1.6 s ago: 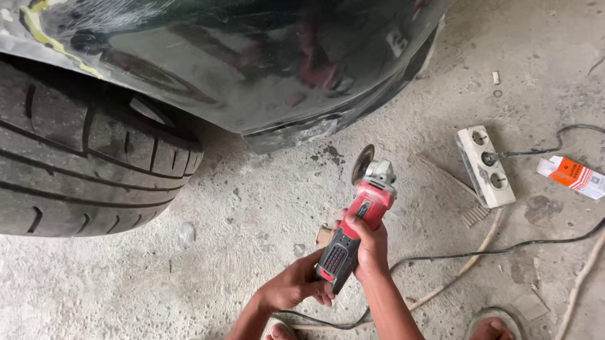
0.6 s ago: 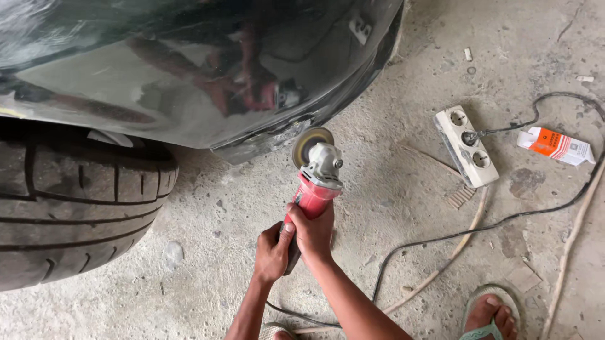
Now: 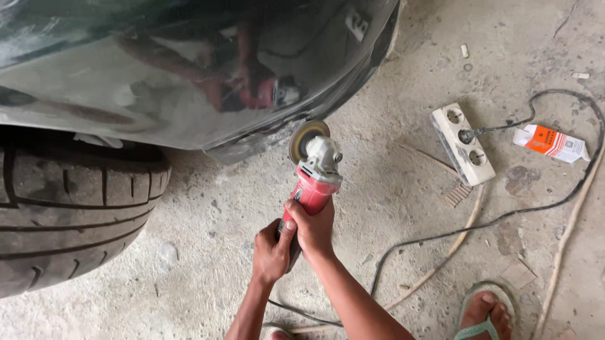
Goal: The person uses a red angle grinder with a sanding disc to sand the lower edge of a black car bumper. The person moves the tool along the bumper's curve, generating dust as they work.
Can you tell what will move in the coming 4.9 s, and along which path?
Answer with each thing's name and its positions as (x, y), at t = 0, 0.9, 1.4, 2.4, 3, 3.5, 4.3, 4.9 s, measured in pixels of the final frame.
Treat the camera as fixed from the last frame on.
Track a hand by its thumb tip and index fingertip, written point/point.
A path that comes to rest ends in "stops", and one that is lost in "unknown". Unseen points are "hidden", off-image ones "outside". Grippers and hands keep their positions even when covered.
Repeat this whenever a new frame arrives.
red angle grinder: (310, 194) (314, 193) (313, 191) (316, 195) (312, 194) (301, 198) (291, 211) (282, 217)
left hand: (294, 226)/(287, 248) (296, 224)/(290, 248) (294, 222)/(291, 245) (293, 223)/(294, 247) (290, 223)/(290, 246) (282, 231)/(290, 250) (275, 244)/(288, 258) (268, 251)/(281, 262)
right hand: (290, 207)/(297, 205) (293, 206)/(302, 198) (292, 204)/(304, 194) (296, 205)/(311, 190) (290, 204)/(306, 183) (280, 214)/(300, 194) (269, 228)/(289, 211) (264, 233)/(281, 221)

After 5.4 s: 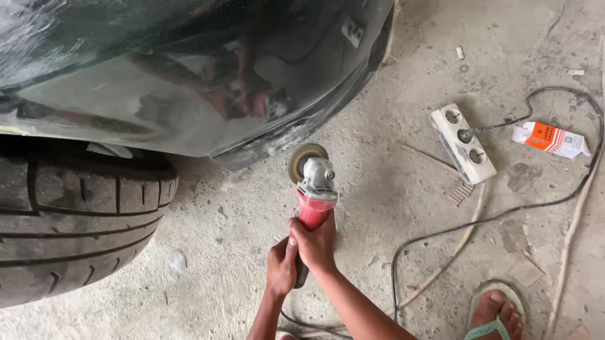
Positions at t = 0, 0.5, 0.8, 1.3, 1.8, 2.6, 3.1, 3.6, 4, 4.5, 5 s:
red angle grinder: (312, 211) (308, 214) (314, 204) (322, 195) (313, 198) (340, 196) (404, 149) (439, 83) (431, 64) (429, 64) (430, 59)
left hand: (296, 242)/(301, 261) (294, 247)/(304, 262) (306, 236)/(297, 257) (327, 232)/(304, 239) (325, 235)/(304, 241) (342, 242)/(327, 254) (408, 216)/(386, 204) (449, 145)/(426, 139) (427, 98)/(435, 108) (420, 83)/(427, 117) (418, 82)/(423, 118)
right hand: (292, 226)/(302, 202) (290, 230)/(298, 206) (298, 212)/(302, 213) (320, 196)/(308, 198) (310, 196)/(296, 203) (333, 200)/(330, 203) (392, 150)/(396, 154) (425, 85)/(428, 89) (416, 74)/(424, 70) (411, 78)/(424, 68) (413, 73)/(423, 65)

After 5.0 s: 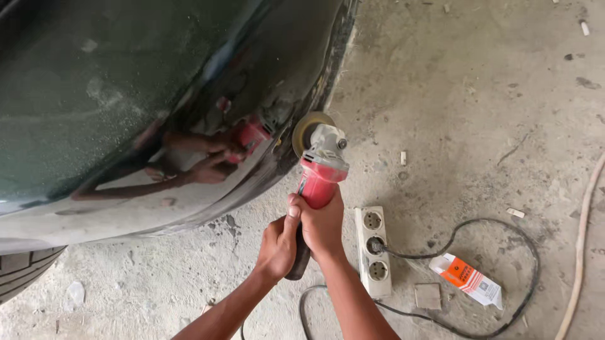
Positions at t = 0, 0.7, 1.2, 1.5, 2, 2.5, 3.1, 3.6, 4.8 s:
red angle grinder: (317, 189) (315, 191) (308, 202) (304, 213) (298, 228) (309, 229) (298, 235) (300, 230) (313, 208)
left hand: (296, 211)/(297, 246) (298, 212)/(302, 252) (288, 227)/(294, 260) (284, 239)/(292, 267) (278, 254)/(287, 283) (284, 250)/(320, 250) (273, 260)/(316, 253) (279, 255)/(310, 258) (296, 230)/(315, 269)
right hand: (292, 202)/(306, 194) (291, 206)/(302, 199) (283, 218)/(295, 206) (278, 228)/(293, 219) (274, 246)/(287, 229) (285, 242)/(312, 232) (275, 253)/(303, 237) (278, 247)/(300, 235) (288, 220)/(311, 211)

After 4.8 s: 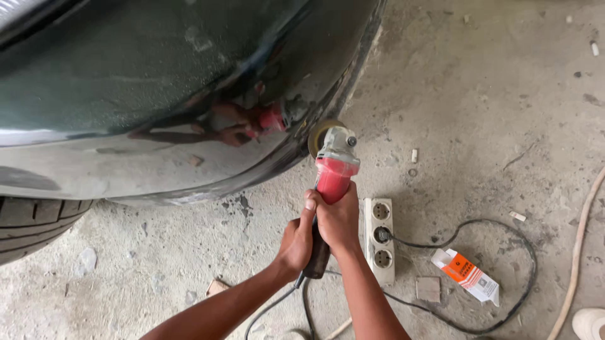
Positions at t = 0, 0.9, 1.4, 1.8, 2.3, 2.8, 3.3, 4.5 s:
red angle grinder: (331, 187) (323, 202) (323, 203) (331, 197) (354, 162) (344, 177) (351, 178) (356, 178)
left hand: (315, 205)/(328, 246) (304, 224)/(321, 255) (299, 223)/(328, 228) (314, 217)/(316, 252) (346, 178)/(339, 212) (338, 196)/(333, 230) (346, 198)/(340, 231) (351, 198)/(342, 230)
right hand: (307, 196)/(328, 191) (300, 214)/(318, 205) (300, 215)/(323, 208) (310, 209)/(325, 202) (331, 168)/(343, 166) (322, 185)/(335, 181) (327, 187)/(338, 182) (331, 183)/(340, 182)

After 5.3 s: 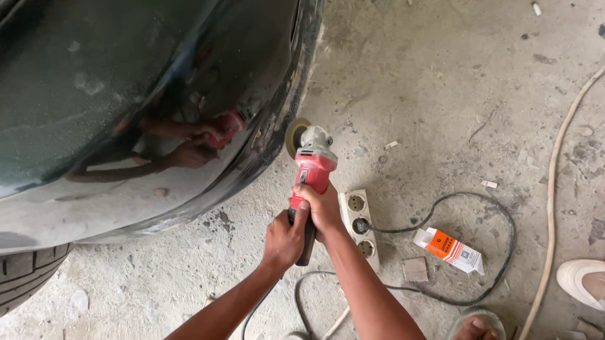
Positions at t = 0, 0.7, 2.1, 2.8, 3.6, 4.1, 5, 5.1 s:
red angle grinder: (311, 182) (305, 203) (295, 211) (294, 218) (287, 218) stops
left hand: (309, 204)/(304, 231) (301, 234)/(298, 254) (291, 242)/(284, 262) (289, 247)/(283, 268) (279, 248)/(270, 271) (280, 246)/(272, 268) (273, 240)/(263, 265) (275, 240)/(264, 266)
right hand: (289, 192)/(298, 188) (289, 221)/(291, 216) (280, 225)/(283, 222) (279, 231)/(280, 229) (268, 230)/(275, 229) (270, 229)/(277, 222) (268, 222)/(278, 219) (271, 223)/(279, 219)

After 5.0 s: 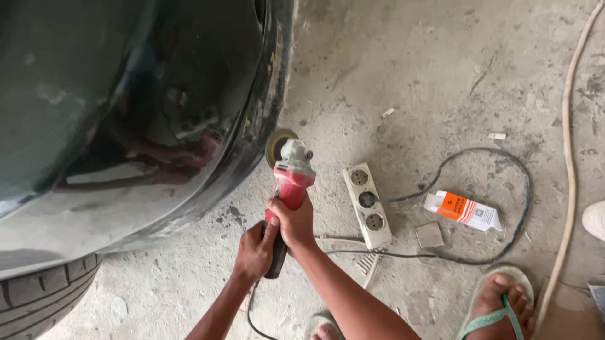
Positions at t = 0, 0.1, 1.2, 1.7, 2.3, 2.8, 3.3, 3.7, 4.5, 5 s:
red angle grinder: (288, 195) (291, 197) (290, 195) (290, 197) (287, 202) (289, 201) (291, 197) (284, 213) (286, 213) (294, 200)
left hand: (278, 223)/(273, 249) (280, 223)/(274, 250) (282, 219)/(279, 246) (286, 226)/(280, 248) (284, 229)/(278, 254) (286, 227)/(278, 252) (287, 224)/(279, 247) (277, 243)/(275, 267) (278, 243)/(279, 268) (282, 230)/(292, 252)
right hand: (270, 207)/(279, 203) (273, 207)/(280, 202) (272, 203)/(283, 198) (275, 209)/(277, 208) (274, 213)/(277, 214) (275, 211)/(278, 212) (276, 208)/(278, 210) (267, 226)/(277, 222) (270, 227)/(280, 221) (272, 215)/(282, 206)

